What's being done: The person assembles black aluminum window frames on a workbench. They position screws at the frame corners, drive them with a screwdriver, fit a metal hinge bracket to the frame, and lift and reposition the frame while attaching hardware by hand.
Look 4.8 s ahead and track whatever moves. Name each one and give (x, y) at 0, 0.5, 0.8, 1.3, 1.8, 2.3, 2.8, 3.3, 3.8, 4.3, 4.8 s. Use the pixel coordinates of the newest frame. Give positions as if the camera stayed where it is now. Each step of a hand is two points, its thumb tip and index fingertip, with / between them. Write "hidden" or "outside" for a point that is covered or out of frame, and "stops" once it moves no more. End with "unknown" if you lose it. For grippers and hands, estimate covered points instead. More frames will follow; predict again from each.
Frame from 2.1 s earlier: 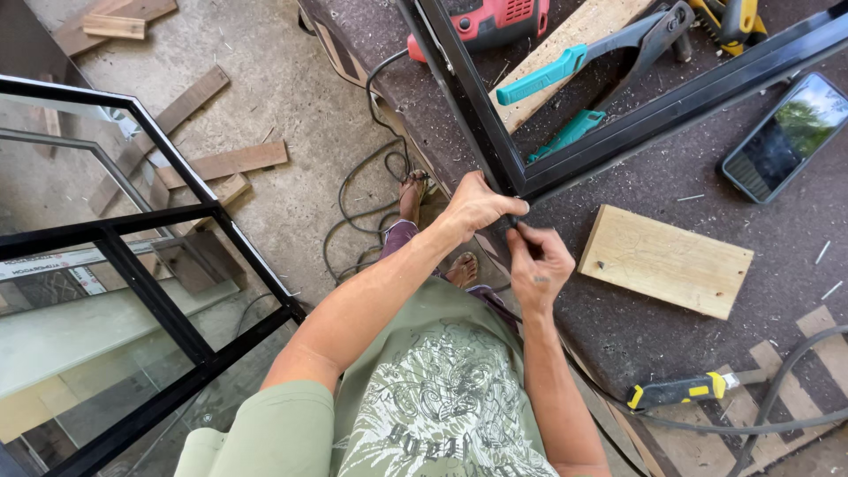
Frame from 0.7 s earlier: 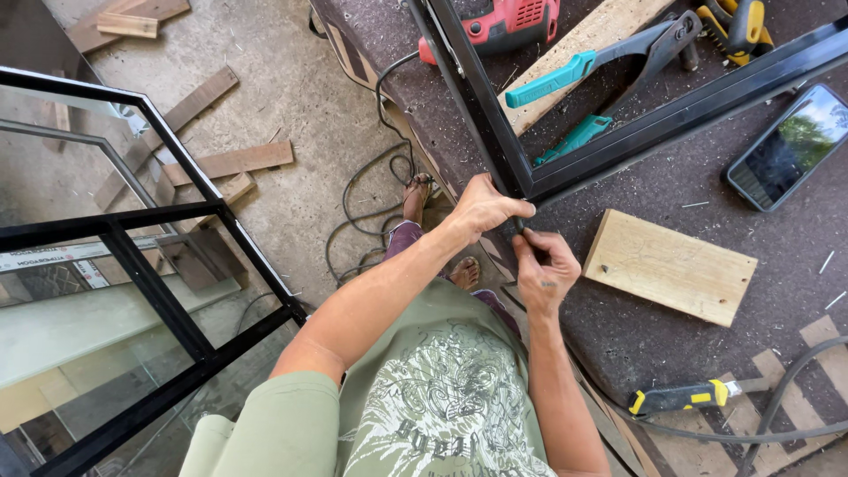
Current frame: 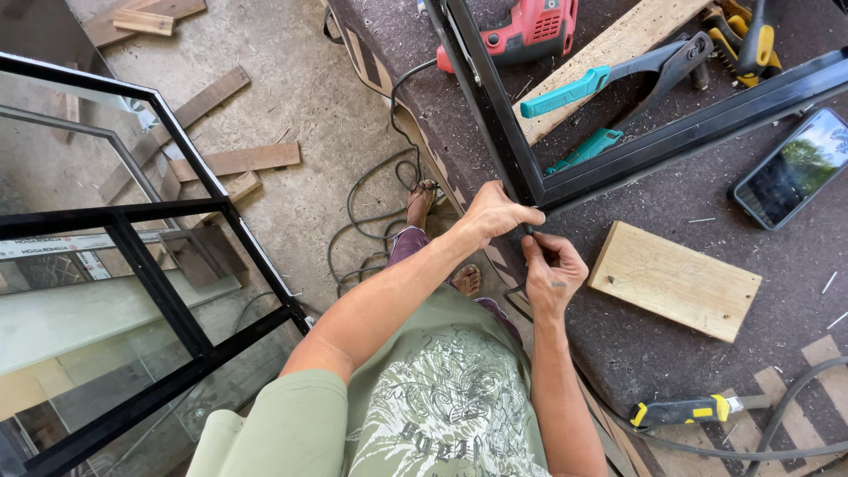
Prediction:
yellow and black utility knife: (694, 409) (694, 409) (694, 409) (694, 409) (694, 409) (694, 409) (694, 409) (602, 372) (524, 269) (522, 263) (507, 272)
gray rubber gasket strip: (742, 453) (740, 453) (735, 452) (732, 454) (730, 453) (725, 449) (764, 455) (700, 437) (638, 419) stops
left hand: (539, 219)/(531, 208) (539, 218)/(532, 207) (537, 215)/(534, 205) (537, 216)/(531, 210) (539, 214)/(533, 207) (496, 221)/(498, 207) (492, 221)/(487, 216) (490, 230)/(489, 213) (506, 232)/(505, 201) stops
right hand: (528, 236)/(533, 234) (526, 234)/(532, 233) (524, 234)/(530, 232) (524, 234)/(528, 232) (524, 227)/(531, 226) (590, 343)/(600, 339) (674, 442)/(684, 449) (580, 387)/(597, 380) (503, 283)/(523, 274) (503, 277)/(528, 267) (485, 286)/(516, 276)

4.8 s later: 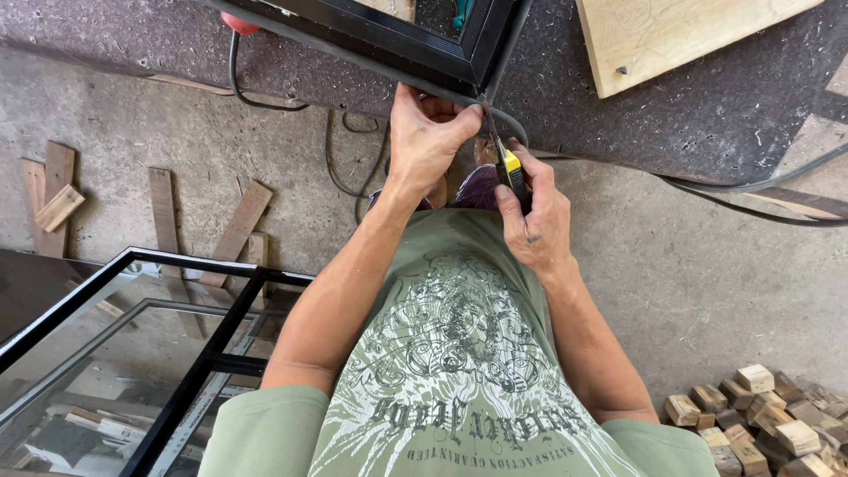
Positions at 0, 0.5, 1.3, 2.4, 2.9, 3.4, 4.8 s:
black aluminum window frame: (395, 27) (395, 27) (395, 27) (395, 27) (395, 27) (395, 27) outside
yellow and black utility knife: (509, 166) (512, 166) (514, 169) (514, 176) (517, 180) (518, 177) (627, 176)
gray rubber gasket strip: (749, 187) (752, 187) (759, 185) (777, 182) (791, 181) (786, 180) (806, 176)
left hand: (478, 110)/(451, 79) (476, 109)/(447, 79) (475, 115)/(448, 81) (474, 111)/(450, 74) (467, 97)/(451, 77) stops
right hand: (502, 184)/(521, 149) (504, 183)/(522, 147) (505, 186)/(517, 146) (511, 197)/(517, 161) (512, 197)/(522, 161) (513, 196)/(525, 159) (550, 170)/(564, 155)

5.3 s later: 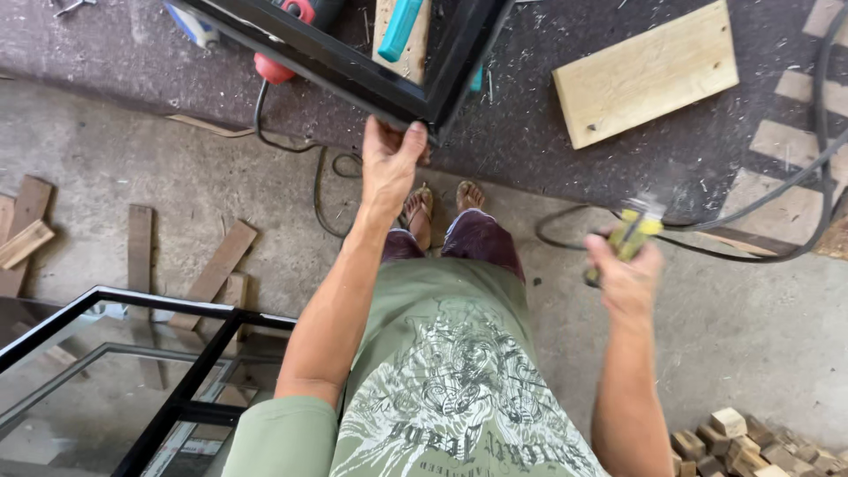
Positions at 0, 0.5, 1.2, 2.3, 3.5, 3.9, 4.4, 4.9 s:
black aluminum window frame: (364, 40) (330, 10) (398, 21) (426, 5) outside outside outside outside
yellow and black utility knife: (631, 236) (840, 131) (713, 89) stops
gray rubber gasket strip: (755, 205) (774, 153) stops
left hand: (424, 124)/(412, 113) (415, 151)/(402, 152) (423, 133)/(420, 155) (404, 147)/(414, 166) outside outside (294, 31)/(292, 33) (279, 110)/(315, 99)
right hand: (589, 233)/(605, 225) (817, 65)/outside (447, 120)/(442, 140) (466, 109)/(456, 131) (469, 150)/(478, 129) (573, 48)/(564, 29) outside (483, 74)/(497, 34)

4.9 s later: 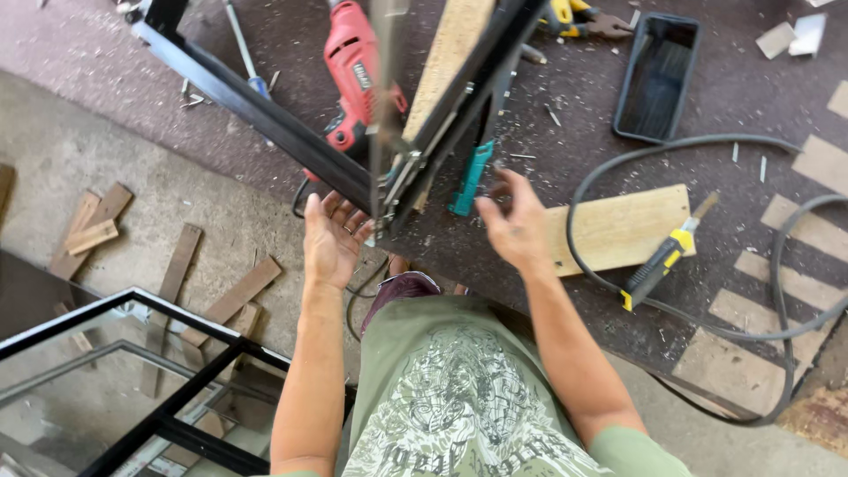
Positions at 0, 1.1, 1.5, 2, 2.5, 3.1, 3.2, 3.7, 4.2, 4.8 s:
black aluminum window frame: (347, 80) (379, 79) stops
blue and white screwdriver: (252, 76) (252, 76) (259, 112) (289, 260) (525, 331) (555, 267) (549, 264) (549, 264) (550, 264) (553, 257)
metal folding window hinge: (404, 119) (507, 138) (507, 138) (507, 138) (507, 138) (491, 140) (489, 136) (493, 146) (495, 150) (497, 156)
left hand: (316, 193)/(348, 188) (333, 188)/(319, 181) (302, 161)/(269, 148) (320, 324)/(335, 312) (438, 331)/(428, 308) (439, 208)/(421, 183) (437, 207)/(420, 182) (442, 233)/(422, 184) (449, 228)/(425, 185) (435, 241)/(421, 188)
right hand: (485, 197)/(503, 169) (533, 227)/(533, 220) (501, 260)/(506, 251) (416, 316)/(409, 294) (539, 353)/(526, 314) (555, 284)/(553, 255) (552, 282)/(549, 254) (555, 281)/(551, 255) (555, 283)/(551, 257) (557, 276)/(543, 251)

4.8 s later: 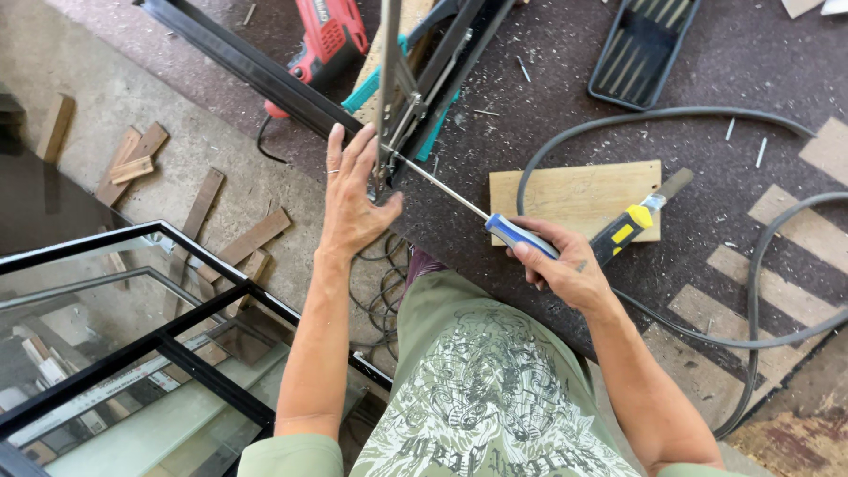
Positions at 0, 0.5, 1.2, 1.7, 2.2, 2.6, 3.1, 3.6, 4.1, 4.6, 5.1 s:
blue and white screwdriver: (493, 221) (486, 227) (492, 224) (505, 216) (515, 210) (517, 208) (500, 218) (499, 223) (496, 223) (493, 223) (507, 227)
metal folding window hinge: (398, 86) (380, 92) (404, 67) (444, 14) (458, 9) outside (419, 23) (428, 45) (450, 61) (436, 86) (435, 92)
left hand: (395, 197)/(380, 138) (383, 183)/(371, 181) (371, 184)/(382, 179) (401, 173)/(408, 177) (408, 165)/(412, 172) (451, 53)/outside (430, 41)/(466, 33) (444, 22)/outside outside outside outside
right hand: (515, 249)/(510, 223) (499, 257)/(498, 231) (514, 249)/(508, 226) (532, 237)/(526, 214) (545, 229)/(541, 209) (545, 229)/(540, 207) (527, 242)/(522, 222) (522, 245)/(517, 224) (517, 245)/(512, 225) (509, 246)/(507, 226) (526, 252)/(529, 227)

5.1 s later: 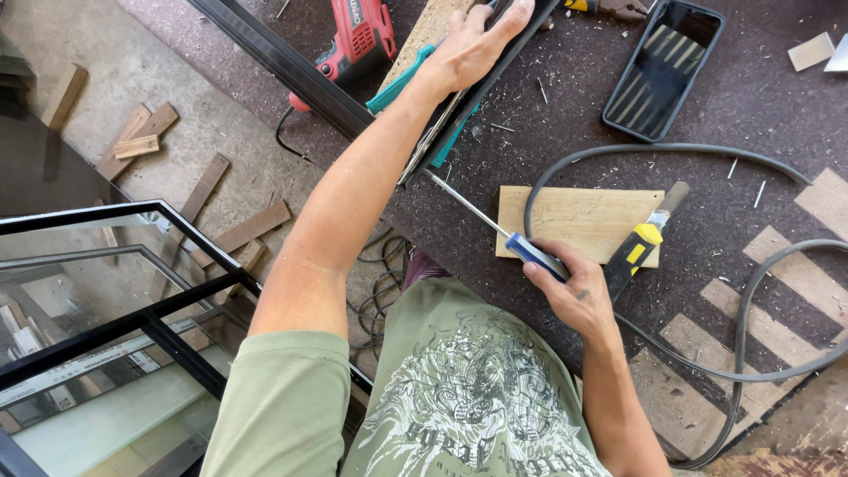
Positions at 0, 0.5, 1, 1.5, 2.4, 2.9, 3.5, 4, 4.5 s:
black aluminum window frame: (378, 46) (378, 46) (378, 46) (378, 46) (378, 46) (313, 60) (311, 41) (328, 47) (324, 33)
blue and white screwdriver: (511, 240) (501, 260) (499, 264) (494, 260) (503, 268) stops
metal folding window hinge: (453, 103) (476, 86) (472, 100) (486, 90) (511, 102) (509, 112) (477, 117) (466, 120) (465, 122)
left hand: (528, 21)/outside (543, 36)/outside (542, 37)/outside (399, 187)/(398, 179) (441, 176)/(448, 180) (439, 183)/(446, 188) (407, 159)/(420, 184) (396, 157)/(408, 175) (394, 159)/(403, 176)
right hand: (526, 267)/(531, 243) (513, 292)/(522, 262) (512, 301)/(523, 268) (508, 243)/(506, 229) (460, 187)/(459, 193) (465, 188)/(462, 193) (435, 188)/(443, 183) (424, 190)/(434, 184) (490, 253)/(495, 243)

